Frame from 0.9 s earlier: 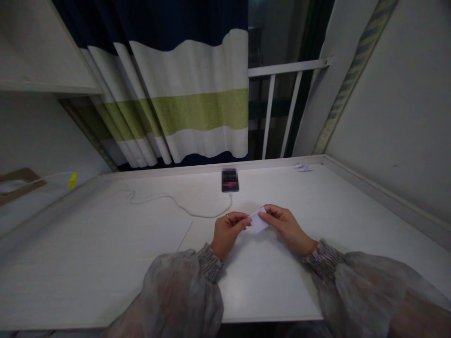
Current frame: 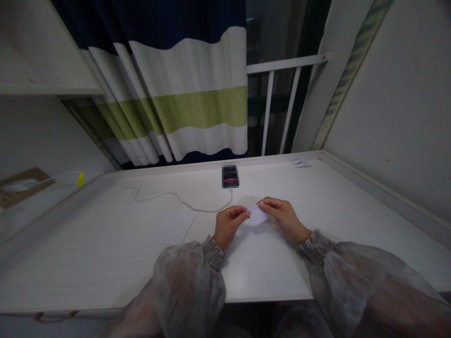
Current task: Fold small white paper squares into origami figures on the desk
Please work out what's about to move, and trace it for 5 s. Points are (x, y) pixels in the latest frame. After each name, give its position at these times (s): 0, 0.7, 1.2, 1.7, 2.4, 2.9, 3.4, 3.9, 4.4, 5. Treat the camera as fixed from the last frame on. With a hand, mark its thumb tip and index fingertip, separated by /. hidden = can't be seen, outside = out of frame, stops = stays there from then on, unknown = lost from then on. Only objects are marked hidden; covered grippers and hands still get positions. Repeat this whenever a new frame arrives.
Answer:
folded white origami paper: (257, 216) (258, 218) (258, 223) (255, 222) (251, 224) (252, 225) (241, 215) (251, 223) stops
left hand: (251, 213)/(249, 213) (253, 216)/(250, 215) (254, 217)/(251, 221) (253, 215)/(248, 219) (251, 212)/(247, 214) (250, 214)/(247, 215) (239, 207)/(238, 210) (249, 211)/(246, 215) (245, 209)/(243, 212) (248, 208)/(248, 212)
right hand: (258, 205)/(257, 208) (257, 208)/(256, 212) (255, 209)/(254, 215) (252, 211)/(251, 215) (250, 214)/(251, 220) (252, 216)/(257, 224) (260, 209)/(264, 218) (252, 213)/(254, 220) (256, 214)/(256, 219) (252, 211)/(252, 210)

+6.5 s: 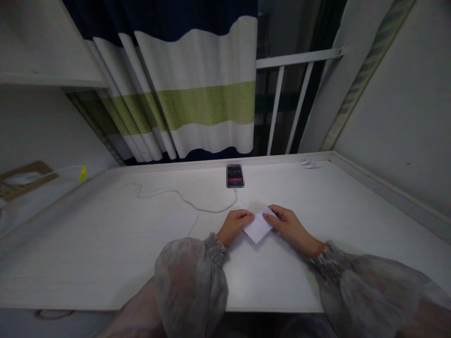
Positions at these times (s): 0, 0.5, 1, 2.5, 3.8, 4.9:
right hand: (263, 215)/(264, 220) (262, 223)/(255, 220) (266, 226)/(259, 225) (260, 220)/(261, 225) stops

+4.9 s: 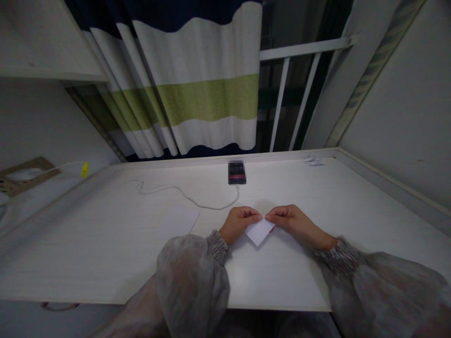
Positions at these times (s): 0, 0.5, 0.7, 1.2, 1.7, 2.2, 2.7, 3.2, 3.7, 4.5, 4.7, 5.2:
folded white origami paper: (259, 231) (253, 220) (257, 224) (258, 224) (258, 225) (258, 226) (261, 232) (259, 233) (257, 226) (264, 231) (263, 230) (266, 216)
left hand: (263, 217)/(261, 219) (255, 210)/(252, 211) (259, 213)/(256, 215) (261, 215)/(258, 216) (261, 215)/(257, 217) (260, 215)/(257, 217) (266, 221)/(262, 222) (266, 222)/(263, 222) (260, 217)/(257, 218) (264, 219)/(262, 223) (263, 217)/(259, 222) (259, 205)/(260, 212)
right hand: (265, 218)/(266, 224) (272, 212)/(270, 209) (266, 211)/(266, 218) (267, 213)/(265, 217) (269, 212)/(267, 219) (273, 202)/(268, 214) (266, 219)/(267, 223) (266, 220)/(269, 224) (278, 208)/(281, 212) (270, 215)/(271, 220) stops

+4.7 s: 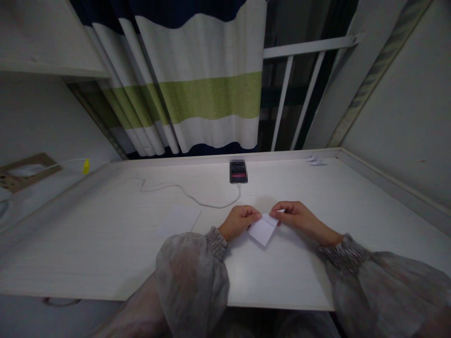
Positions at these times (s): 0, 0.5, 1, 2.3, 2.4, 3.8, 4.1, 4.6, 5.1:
folded white origami paper: (264, 229) (267, 215) (267, 219) (262, 224) stops
left hand: (263, 216)/(260, 221) (260, 203)/(260, 211) (265, 215)/(262, 219) (259, 212)/(258, 218) (259, 212)/(258, 217) (261, 210)/(259, 218) (261, 210)/(258, 219) (264, 213)/(260, 218) (263, 216)/(260, 218)
right hand: (269, 215)/(270, 218) (271, 215)/(270, 217) (271, 204)/(272, 195) (275, 219)/(260, 217) (275, 220)/(259, 218) (263, 216)/(265, 217) stops

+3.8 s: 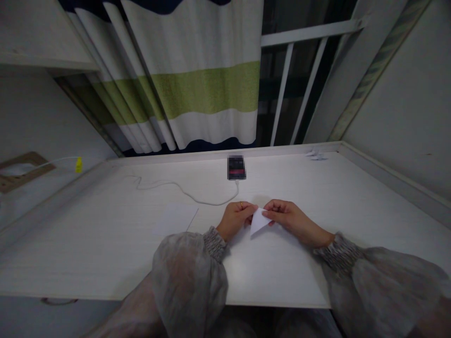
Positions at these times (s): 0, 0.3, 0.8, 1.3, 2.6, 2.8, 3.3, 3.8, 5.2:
folded white origami paper: (259, 221) (259, 222) (260, 221) (259, 223) (261, 223) (251, 214) (257, 220) stops
right hand: (262, 213)/(264, 214) (262, 215)/(263, 216) (262, 212)/(266, 214) (261, 215)/(264, 216) (265, 213)/(267, 219) (274, 205)/(280, 212) (264, 209)/(265, 221) (271, 217)/(263, 209) (268, 212)/(267, 217)

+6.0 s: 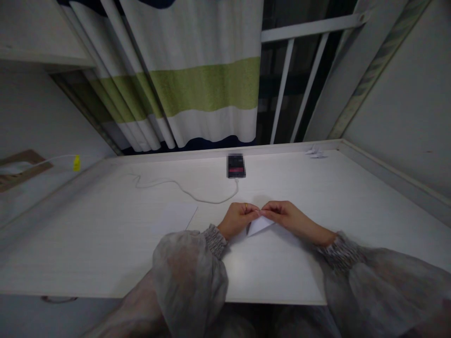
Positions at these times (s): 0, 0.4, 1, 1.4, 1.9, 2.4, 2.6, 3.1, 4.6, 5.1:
folded white origami paper: (260, 223) (260, 223) (259, 203) (263, 203) (261, 210) (262, 211) (262, 212) (261, 211) (267, 214) (262, 212)
left hand: (265, 213)/(263, 217) (262, 211)/(261, 215) (255, 196)/(254, 197) (262, 206)/(258, 201) (263, 205)/(260, 207) (263, 205)/(260, 208) (262, 205)/(259, 207) (262, 203)/(258, 206) (263, 202)/(263, 202) (258, 201)/(259, 202)
right hand: (260, 212)/(262, 218) (264, 211)/(267, 221) (258, 207)/(259, 212) (261, 209)/(261, 215) (257, 217)/(263, 215) (258, 215)/(265, 215) (258, 215)/(265, 215) (259, 213)/(265, 214) (274, 209)/(258, 207) (272, 202)/(260, 199)

